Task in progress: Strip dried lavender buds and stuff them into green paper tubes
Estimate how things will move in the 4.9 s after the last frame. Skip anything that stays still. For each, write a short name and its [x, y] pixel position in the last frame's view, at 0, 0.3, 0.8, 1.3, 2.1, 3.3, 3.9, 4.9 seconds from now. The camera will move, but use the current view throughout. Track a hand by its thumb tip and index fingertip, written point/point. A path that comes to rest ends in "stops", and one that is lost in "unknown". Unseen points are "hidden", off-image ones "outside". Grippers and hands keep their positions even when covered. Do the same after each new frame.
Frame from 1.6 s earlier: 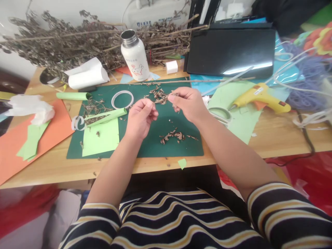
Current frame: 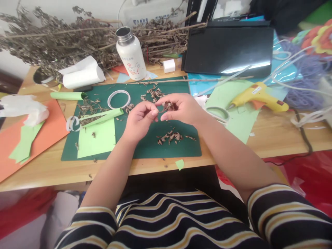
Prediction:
dried lavender sprig: [162, 107] [161, 108] [158, 107] [156, 111] [141, 105] [155, 109] [161, 114] [162, 113]
left hand: [159, 110]/[156, 112] [158, 108]/[155, 111] [148, 101]/[148, 106] [152, 108]/[149, 120] [138, 101]/[137, 114] [151, 107]/[152, 117] [158, 111]/[156, 118] [160, 114]/[157, 117]
right hand: [157, 119]/[153, 108] [156, 110]/[158, 113] [159, 106]/[160, 111] [156, 113]/[160, 118] [170, 130]/[171, 133] [160, 111]/[157, 105] [162, 116]/[162, 118] [170, 115]/[165, 119]

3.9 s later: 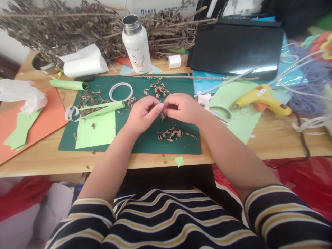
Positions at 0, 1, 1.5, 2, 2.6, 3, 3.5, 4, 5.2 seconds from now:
dried lavender sprig: [163, 109] [164, 108] [166, 107] [169, 109] [166, 105] [163, 106] [159, 102] [162, 102] [88, 83]
left hand: [161, 106]/[158, 112] [163, 108]/[160, 112] [165, 110]/[161, 114] [166, 119]/[161, 120] [166, 109]/[162, 114] [159, 108]/[155, 113] [159, 100]/[155, 107] [161, 100]/[156, 108] [180, 134]/[183, 124]
right hand: [165, 111]/[164, 114] [173, 111]/[167, 114] [167, 107]/[174, 114] [171, 107]/[175, 112] [168, 105]/[172, 112] [169, 106]/[172, 112] [169, 111]/[165, 111] [168, 104]/[171, 108] [93, 85]/[98, 89]

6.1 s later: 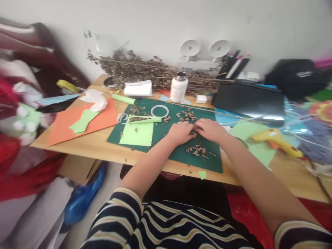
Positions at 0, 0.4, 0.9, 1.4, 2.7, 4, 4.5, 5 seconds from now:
rolled green paper tube: [147, 120] [147, 120] [147, 120] [151, 120] [176, 135] [175, 138] [175, 142] [177, 142]
pressed wad of dried lavender buds: [139, 119] [139, 119] [139, 119] hidden [163, 137] [171, 141] [170, 146] [173, 146]
left hand: [195, 135]/[191, 129] [192, 130]/[189, 131] [167, 113]/[165, 110] [145, 121]/[143, 118] [174, 137]/[172, 132] [166, 129]/[166, 131] [174, 156]/[172, 132] [174, 147]/[175, 140]
right hand: [196, 129]/[195, 130] [194, 130]/[194, 132] [199, 128]/[199, 131] [201, 123]/[200, 126] [185, 138]/[185, 134] [186, 137]/[183, 140] [185, 139]/[181, 144] [186, 140]/[183, 144]

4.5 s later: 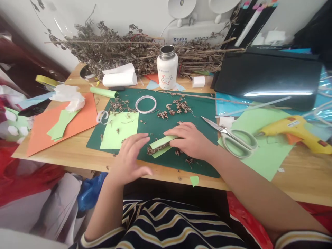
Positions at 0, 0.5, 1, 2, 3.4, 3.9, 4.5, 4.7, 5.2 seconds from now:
rolled green paper tube: [163, 144] [163, 144] [159, 143] [159, 145] [158, 140] [159, 133] [161, 133] [161, 133] [163, 132]
pressed wad of dried lavender buds: [159, 148] [160, 148] [156, 145] [158, 145] [155, 143] [153, 138] stops
left hand: [155, 168]/[154, 137] [159, 153]/[159, 145] [160, 153]/[156, 141] [149, 141]/[153, 140] [153, 144]/[155, 136] [148, 139]/[148, 135] [151, 139]/[150, 134] [152, 138]/[151, 134] [155, 137]/[151, 134]
right hand: [174, 141]/[170, 146] [174, 143]/[172, 148] [174, 142]/[173, 147] [173, 143]/[171, 148] [171, 142]/[173, 146] [173, 143]/[171, 136] [168, 149]/[165, 134] [167, 151]/[162, 135] [167, 146]/[167, 134]

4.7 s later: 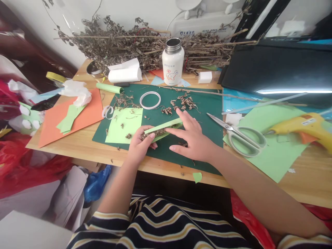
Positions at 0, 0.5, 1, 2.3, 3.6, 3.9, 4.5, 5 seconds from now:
rolled green paper tube: [163, 128] [166, 127] [166, 128] [162, 126] [162, 126] [162, 126] [151, 136] [166, 140]
pressed wad of dried lavender buds: [155, 134] [156, 134] [156, 134] [154, 137] [129, 136] [125, 129] [122, 134] [122, 128]
left hand: [155, 133]/[153, 129] [158, 132]/[154, 129] [162, 136]/[155, 129] [152, 139]/[140, 132] [131, 138]/[125, 134] [124, 131]/[119, 121] [128, 139]/[126, 128] [171, 147]/[172, 130]
right hand: [170, 146]/[165, 131] [169, 142]/[169, 130] [166, 146]/[167, 134] [157, 139]/[160, 138] [134, 137]/[138, 136] [136, 126]/[141, 124] [166, 131]/[166, 134] [176, 142]/[168, 143]

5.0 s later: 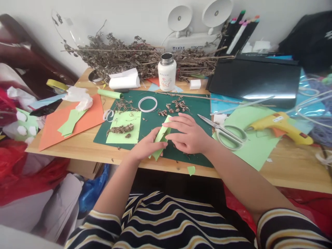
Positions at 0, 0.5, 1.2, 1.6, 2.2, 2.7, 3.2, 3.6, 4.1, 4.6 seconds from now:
rolled green paper tube: [162, 135] [167, 144] [166, 133] [167, 135] [168, 136] [169, 134] [170, 130] stops
left hand: [167, 143]/[168, 129] [170, 144]/[171, 132] [168, 136]/[165, 126] [168, 133]/[168, 128] [169, 134]/[170, 128] [169, 138]/[170, 131] [166, 138]/[168, 131] stops
right hand: [172, 139]/[165, 140] [171, 134]/[170, 139] [178, 127]/[174, 120] [174, 133]/[169, 125] [175, 131]/[176, 130] [178, 126]/[179, 124] [180, 128]/[183, 130] [178, 128]/[182, 131] [178, 129]/[179, 129] [177, 132]/[173, 123]

